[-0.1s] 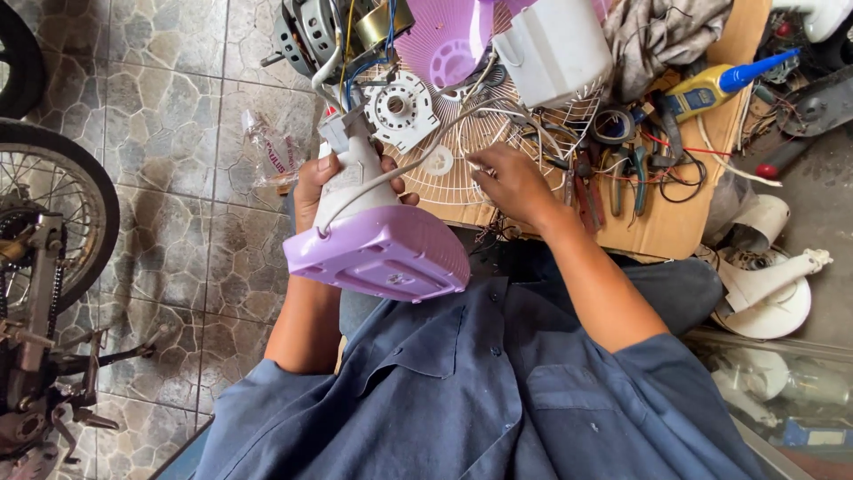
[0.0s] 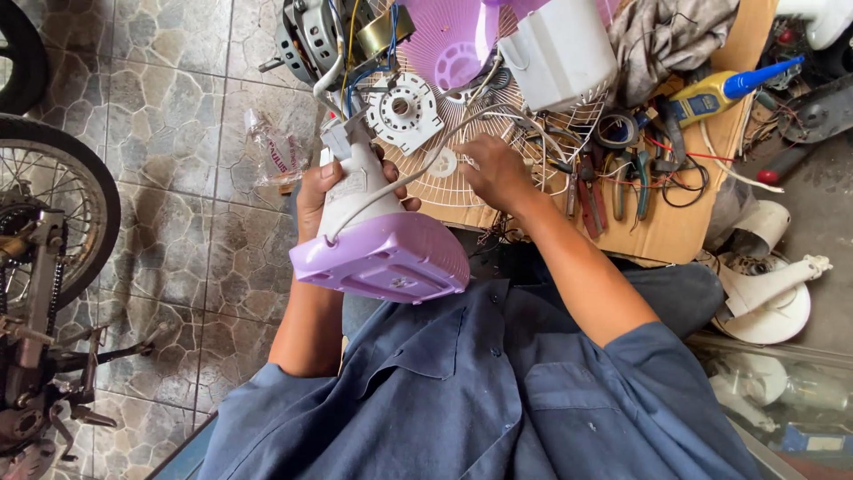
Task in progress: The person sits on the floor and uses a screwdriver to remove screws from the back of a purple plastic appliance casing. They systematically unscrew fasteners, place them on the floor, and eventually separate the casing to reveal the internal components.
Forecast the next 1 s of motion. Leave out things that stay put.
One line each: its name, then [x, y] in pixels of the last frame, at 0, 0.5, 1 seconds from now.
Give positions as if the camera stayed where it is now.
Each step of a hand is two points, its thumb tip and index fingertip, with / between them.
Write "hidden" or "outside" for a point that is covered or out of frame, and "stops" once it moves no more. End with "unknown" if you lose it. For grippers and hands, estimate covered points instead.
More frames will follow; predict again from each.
purple and white fan base: [375, 237] [373, 235] [401, 220]
left hand: [330, 167]/[380, 159] [328, 169]/[377, 158] [366, 154]/[409, 146]
right hand: [461, 168]/[457, 151] [465, 189]/[463, 171] [556, 204]/[555, 191]

